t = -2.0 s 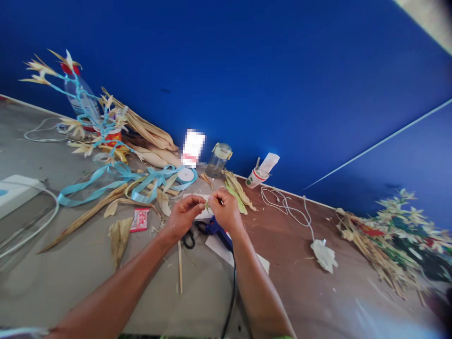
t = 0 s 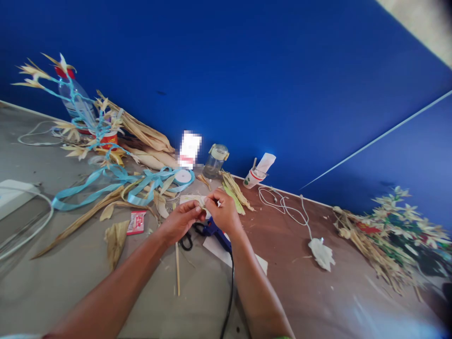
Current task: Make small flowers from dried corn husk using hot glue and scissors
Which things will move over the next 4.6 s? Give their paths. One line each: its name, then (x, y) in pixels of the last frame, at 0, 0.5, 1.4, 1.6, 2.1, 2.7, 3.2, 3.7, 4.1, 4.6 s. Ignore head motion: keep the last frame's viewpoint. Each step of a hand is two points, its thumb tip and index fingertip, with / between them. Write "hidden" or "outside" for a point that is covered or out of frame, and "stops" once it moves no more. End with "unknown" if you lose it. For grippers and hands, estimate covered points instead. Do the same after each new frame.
left hand: (202, 208)/(203, 212) (204, 211)/(201, 209) (202, 210)/(202, 206) (201, 207)/(204, 207) (203, 210)/(204, 210) (204, 212)/(202, 207) (200, 205)/(197, 201) (198, 203)/(195, 199) stops
right hand: (210, 201)/(209, 209) (208, 201)/(208, 208) (211, 201)/(211, 208) (211, 200)/(211, 208) (210, 200)/(211, 208) (209, 201)/(209, 209) (207, 197)/(207, 202) (198, 204)/(201, 204) (197, 207)/(200, 204) (202, 203)/(202, 203)

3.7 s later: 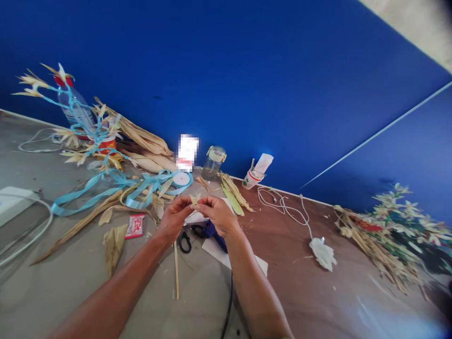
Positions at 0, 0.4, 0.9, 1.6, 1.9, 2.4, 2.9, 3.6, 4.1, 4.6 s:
right hand: (195, 206)/(199, 206) (194, 209)/(198, 206) (200, 205)/(200, 205) (201, 207)/(203, 204) (197, 199)/(198, 212) (199, 207)/(201, 207) (200, 210)/(203, 200) (204, 207)/(205, 197) (200, 194)/(200, 206) (198, 205)/(200, 205)

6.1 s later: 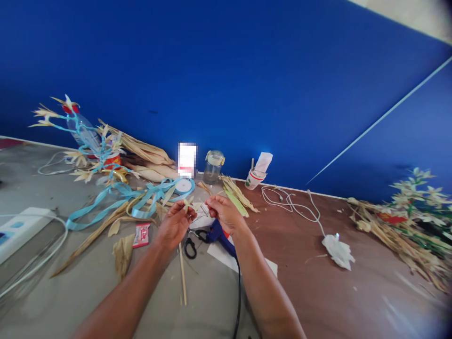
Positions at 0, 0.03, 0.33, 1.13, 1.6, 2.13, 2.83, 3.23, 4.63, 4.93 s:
small corn husk flower: (188, 204) (188, 204) (189, 204) (191, 206) (190, 207) (194, 209) (194, 208) (186, 206) (186, 208) (174, 198)
left hand: (188, 208)/(184, 204) (188, 208)/(183, 204) (189, 208)/(185, 206) (191, 210)/(189, 208) (188, 208)/(185, 207) (193, 211)/(190, 208) (194, 211)/(190, 209) (187, 208)/(183, 207) (183, 206)/(178, 205) (178, 201)/(173, 201)
right hand: (207, 201)/(208, 205) (205, 202)/(206, 205) (199, 199)/(199, 209) (195, 208)/(198, 211) (200, 205)/(202, 208) (196, 206)/(199, 210) (199, 208)/(201, 208) (214, 194)/(215, 202) (197, 212)/(198, 213) (206, 207)/(204, 208)

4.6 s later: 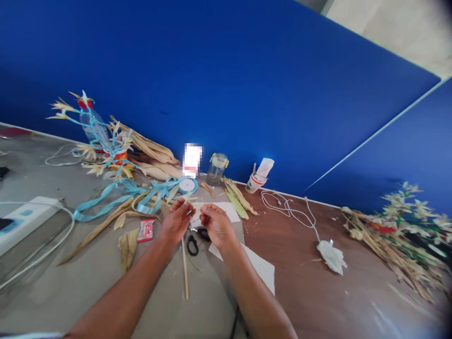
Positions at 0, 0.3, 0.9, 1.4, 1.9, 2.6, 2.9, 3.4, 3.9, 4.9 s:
small corn husk flower: (192, 205) (181, 195) (176, 193) (182, 194) (187, 197) (166, 187) (168, 189) (170, 190) (188, 195) (192, 202)
narrow corn husk strip: hidden hidden hidden (203, 192) (205, 199) (195, 203) (191, 205) (185, 208) (196, 204) (202, 204)
thin pale stick: (185, 269) (185, 269) (185, 269) (185, 269) (185, 269) (185, 269) (188, 260) stops
left hand: (190, 203)/(184, 202) (185, 198)/(180, 198) (182, 196)/(181, 198) (185, 199)/(181, 198) (193, 202)/(190, 201) (170, 191)/(169, 192) (172, 192)/(171, 192) (174, 192)/(173, 194) (195, 202)/(193, 201) (205, 210)/(201, 212)
right hand: (203, 209)/(204, 210) (211, 205)/(209, 206) (195, 210)/(193, 211) (208, 197)/(208, 195) (208, 200)/(208, 198) (182, 209)/(185, 211) (178, 213)/(180, 213) (187, 199)/(186, 206) (201, 200)/(200, 203) (210, 203)/(212, 208)

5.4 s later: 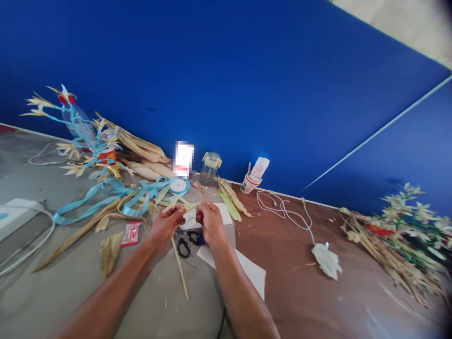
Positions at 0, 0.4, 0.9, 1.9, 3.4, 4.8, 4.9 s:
left hand: (186, 209)/(183, 210) (186, 208)/(183, 211) (190, 214)/(187, 212) (189, 212)/(186, 212) (193, 216)/(190, 216) stops
right hand: (199, 206)/(201, 210) (200, 204)/(201, 208) (201, 204)/(202, 209) (191, 207)/(189, 212) (194, 208)/(195, 214) (195, 211)/(197, 217) (197, 211)/(199, 217)

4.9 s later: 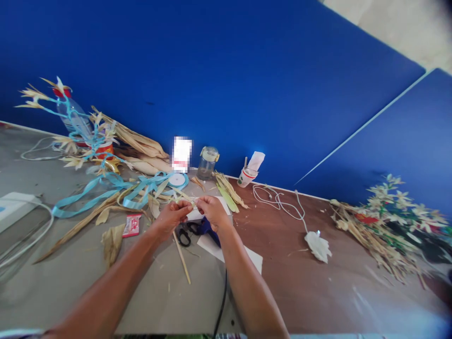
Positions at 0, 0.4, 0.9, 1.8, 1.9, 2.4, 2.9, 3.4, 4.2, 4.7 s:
thin pale stick: (181, 253) (181, 253) (181, 253) (197, 252) (199, 252) (202, 250) (205, 247) (212, 242) (215, 244) (217, 238)
left hand: (195, 207)/(192, 209) (192, 205)/(190, 207) (184, 199)/(181, 202) (183, 200)/(182, 203) (181, 199)/(181, 200) (182, 198)/(181, 200) (180, 197)/(179, 200) (189, 202)/(187, 207) (195, 204)/(191, 212) (194, 206)/(193, 212)
right hand: (197, 201)/(199, 207) (205, 201)/(205, 208) (185, 230)/(185, 232) (178, 228)/(179, 227) (182, 226)/(182, 226) (182, 221)/(182, 219) (189, 213)/(190, 214) (194, 206)/(188, 210) (193, 203)/(190, 217) (193, 203)/(193, 220)

